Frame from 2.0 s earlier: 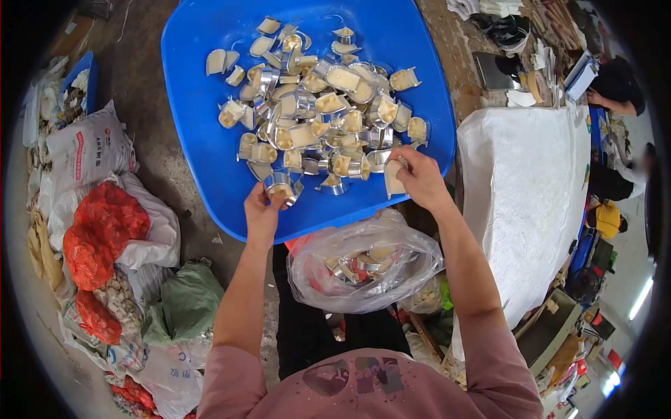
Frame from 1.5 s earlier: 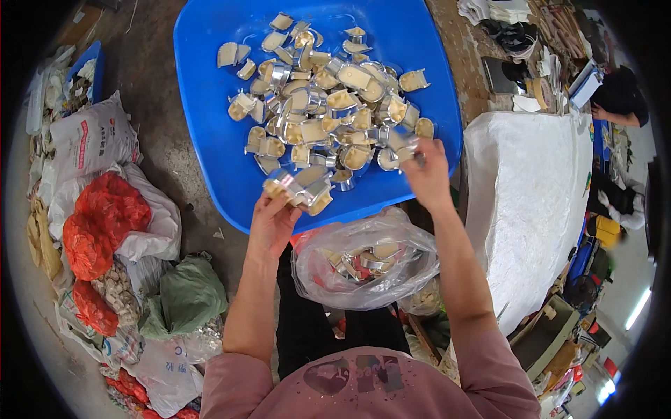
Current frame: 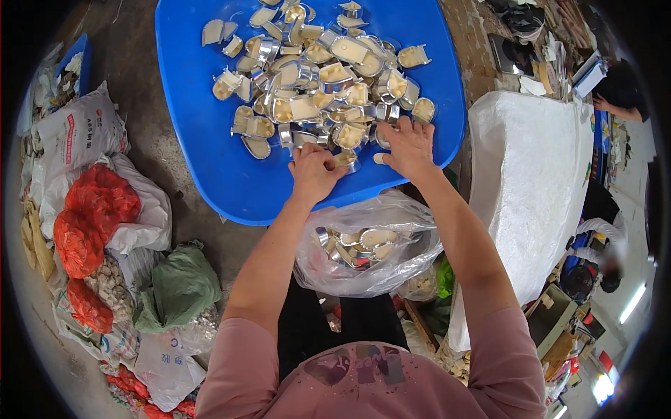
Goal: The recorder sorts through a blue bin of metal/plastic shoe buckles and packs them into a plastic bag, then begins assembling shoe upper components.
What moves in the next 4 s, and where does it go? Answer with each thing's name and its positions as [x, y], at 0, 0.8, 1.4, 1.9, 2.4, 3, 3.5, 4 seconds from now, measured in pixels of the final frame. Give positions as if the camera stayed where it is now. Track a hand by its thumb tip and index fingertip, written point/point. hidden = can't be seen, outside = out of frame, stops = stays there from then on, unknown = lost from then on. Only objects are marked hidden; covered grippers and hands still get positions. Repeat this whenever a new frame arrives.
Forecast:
handful of silver and cream shoe parts: [342, 161] [325, 168] [359, 253] hidden hidden hidden hidden hidden
handful of silver and cream shoe parts: [388, 136] [399, 200] [392, 239] hidden hidden hidden hidden hidden
handful of silver and cream shoe parts: [255, 130] [255, 130] [255, 130] [255, 130] [265, 132] [331, 223] [357, 246] hidden
handful of silver and cream shoe parts: [349, 135] [349, 135] [349, 135] [349, 135] [348, 138] [397, 201] [392, 234] [370, 247]
left hand: [345, 175]/[330, 171] [326, 184]/[318, 176] [344, 268]/[354, 251] [283, 149]/[266, 125] [285, 143]/[279, 132] [314, 226]/[324, 208] [341, 267]/[357, 244] [316, 243]/[317, 234]
right hand: [385, 154]/[384, 132] [418, 202]/[412, 170] [388, 264]/[379, 241] [402, 153]/[407, 124] [358, 160]/[355, 133] [400, 210]/[388, 205] [396, 259]/[388, 242] [364, 265]/[357, 246]

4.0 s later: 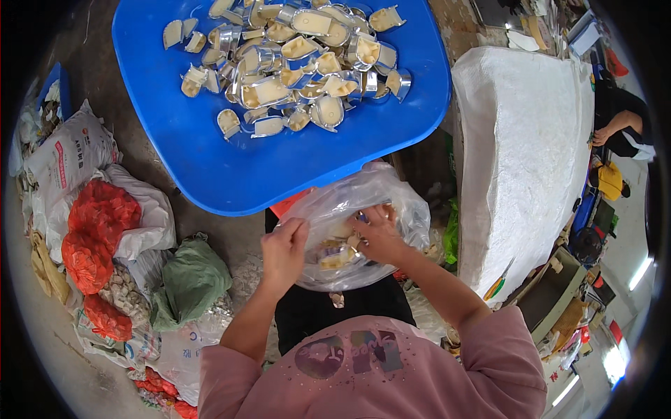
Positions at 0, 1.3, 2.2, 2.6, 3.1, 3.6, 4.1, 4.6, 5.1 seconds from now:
clear plastic bag: [356, 230] [352, 211] stops
handful of silver and cream shoe parts: [266, 126] [252, 170] [343, 217] hidden hidden hidden hidden hidden hidden
handful of silver and cream shoe parts: hidden [371, 119] [384, 114] [366, 140] [384, 177] [382, 231] hidden hidden hidden
handful of silver and cream shoe parts: hidden hidden [401, 83] [351, 106] [283, 132] [348, 220] [365, 224] hidden hidden
silver and cream shoe part: hidden hidden hidden hidden [366, 82] [366, 82] [364, 81] [387, 233] hidden
left hand: [303, 225]/[303, 216] [253, 175]/[243, 148] [342, 234]/[345, 202] [365, 118]/[324, 74] [246, 113]/[274, 107] [341, 223]/[337, 195] [371, 239]/[362, 217] [344, 234]/[349, 201] [280, 139]/[267, 108]
right hand: [359, 241]/[350, 222] [381, 119]/[387, 81] [393, 121]/[399, 77] [369, 141]/[372, 90] [392, 180]/[382, 140] [394, 239]/[372, 228] [352, 98]/[361, 77] [402, 226]/[378, 207] [388, 105]/[392, 55]

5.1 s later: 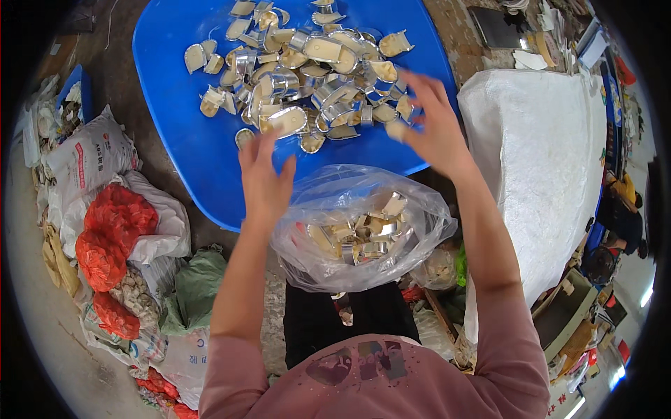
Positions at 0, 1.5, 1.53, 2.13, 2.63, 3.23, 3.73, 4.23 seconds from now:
clear plastic bag: [361, 228] [361, 228] [361, 228] [361, 228] [361, 228] [386, 263] [373, 233] [373, 233]
handful of silver and cream shoe parts: [244, 138] [244, 138] [244, 138] [257, 130] [349, 255] hidden hidden hidden
handful of silver and cream shoe parts: hidden [408, 111] [408, 111] [406, 109] [381, 229] hidden hidden hidden
handful of silver and cream shoe parts: hidden hidden hidden hidden hidden hidden [313, 110] [358, 96]
left hand: [293, 163]/[281, 134] [264, 143]/[245, 119] [255, 131]/[233, 111] [262, 134]/[251, 129] [342, 263]/[343, 244] [332, 309]/[324, 262] [286, 132]/[277, 95] [277, 130]/[268, 106]
right hand: [395, 133]/[399, 84] [421, 120]/[397, 77] [419, 112]/[392, 73] [411, 121]/[407, 91] [394, 236]/[383, 232] [447, 275]/[448, 245] [321, 133]/[306, 97] [359, 115]/[362, 79]

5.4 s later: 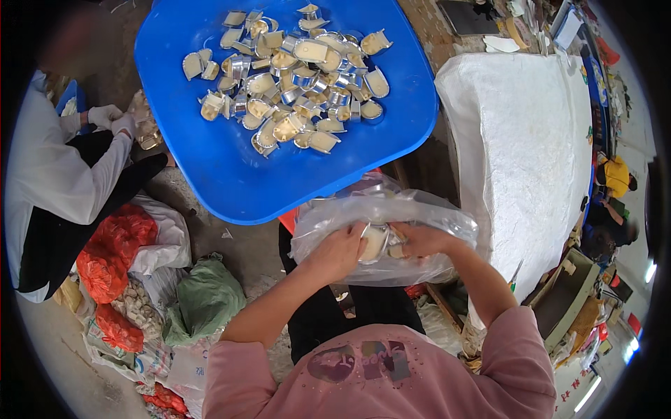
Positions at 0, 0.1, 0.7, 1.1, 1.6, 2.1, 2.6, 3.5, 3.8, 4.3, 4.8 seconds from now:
clear plastic bag: [382, 237] [380, 241] [357, 229] [357, 229] [357, 229] [357, 229] [357, 229] [357, 229] [357, 229] [357, 229] [379, 242]
handful of silver and cream shoe parts: hidden hidden [282, 128] [278, 129] [290, 173] [366, 220] hidden hidden hidden hidden hidden
handful of silver and cream shoe parts: hidden hidden [310, 110] [313, 111] [364, 139] [407, 224] hidden hidden hidden hidden hidden
handful of silver and cream shoe parts: hidden hidden hidden hidden hidden hidden [313, 122] [377, 131] [400, 164] hidden hidden
handful of silver and cream shoe parts: hidden hidden hidden hidden hidden hidden hidden [284, 128] [269, 147] [391, 250] [377, 233]
left hand: [364, 245]/[362, 229] [347, 253]/[347, 233] [290, 151]/[280, 120] [288, 135]/[273, 118] [284, 198]/[291, 145] [353, 261]/[368, 229] [291, 153]/[272, 128] [291, 154]/[286, 128] [270, 152]/[264, 138] [383, 247]/[395, 228] [369, 269]/[373, 227]
right hand: [396, 254]/[391, 226] [414, 260]/[401, 230] [312, 160]/[301, 123] [315, 141]/[309, 123] [384, 138]/[383, 147] [420, 237]/[418, 210] [328, 145]/[301, 124] [388, 151]/[374, 118] [411, 182]/[401, 150] [385, 264]/[369, 245] [427, 283]/[414, 259]

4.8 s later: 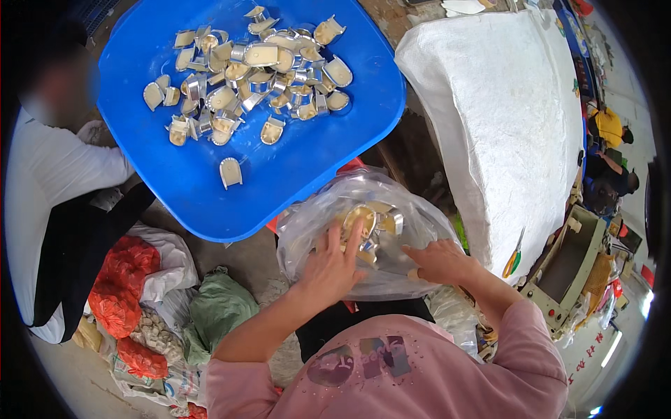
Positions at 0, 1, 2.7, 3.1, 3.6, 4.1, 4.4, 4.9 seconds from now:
handful of silver and cream shoe parts: [231, 172] [252, 151] [368, 261] hidden hidden hidden hidden hidden
handful of silver and cream shoe parts: hidden hidden hidden [187, 124] [187, 124] [193, 151] [321, 287] hidden
handful of silver and cream shoe parts: hidden hidden hidden hidden [311, 82] [334, 85] [379, 260] hidden
left hand: [361, 266]/[357, 223] [272, 161]/[248, 131] [350, 281]/[358, 258] [342, 308]/[350, 270] [193, 149]/[184, 116] [213, 166]/[193, 139] [329, 318]/[346, 259] [289, 252]/[293, 221]
right hand: [425, 270]/[409, 247] [333, 111]/[327, 65] [361, 238]/[350, 229] [424, 268]/[400, 241] [319, 102]/[298, 78] [350, 102]/[334, 84] [415, 255]/[379, 259] [393, 234]/[368, 208]

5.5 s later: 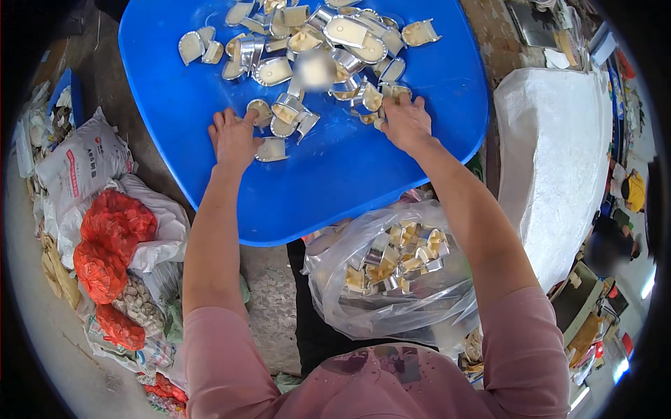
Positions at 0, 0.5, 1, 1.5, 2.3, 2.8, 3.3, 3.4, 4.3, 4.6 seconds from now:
handful of silver and cream shoe parts: [252, 115] [245, 139] [396, 310] [376, 280] hidden hidden hidden hidden hidden hidden
handful of silver and cream shoe parts: [396, 105] [404, 120] [445, 307] hidden hidden hidden hidden hidden hidden hidden
handful of silver and cream shoe parts: hidden hidden [282, 145] [282, 145] [282, 177] [365, 314] [398, 284] [404, 276] hidden hidden
handful of silver and cream shoe parts: hidden hidden hidden [391, 103] [387, 122] [467, 153] [448, 304] hidden hidden hidden
handful of silver and cream shoe parts: hidden hidden hidden hidden [292, 114] [292, 114] [292, 114] [292, 114] [301, 176] [412, 273]
handful of silver and cream shoe parts: hidden hidden hidden hidden hidden [403, 107] [403, 107] [403, 107] [444, 153] [451, 267]
left hand: [255, 143]/[253, 112] [252, 158]/[242, 142] [365, 339]/[379, 306] [360, 274]/[370, 247] [291, 192]/[291, 172] [358, 338]/[377, 314] [383, 313]/[406, 300] [337, 235]/[344, 208] [300, 180]/[278, 144] [395, 302]/[425, 274]
right hand: [384, 126]/[389, 106] [412, 126]/[413, 111] [451, 307]/[430, 293] [456, 262]/[438, 210] [391, 131]/[392, 90] [457, 177]/[449, 129] [456, 304]/[429, 279] [447, 204]/[427, 159] [442, 179]/[407, 136] [459, 297]/[432, 275]

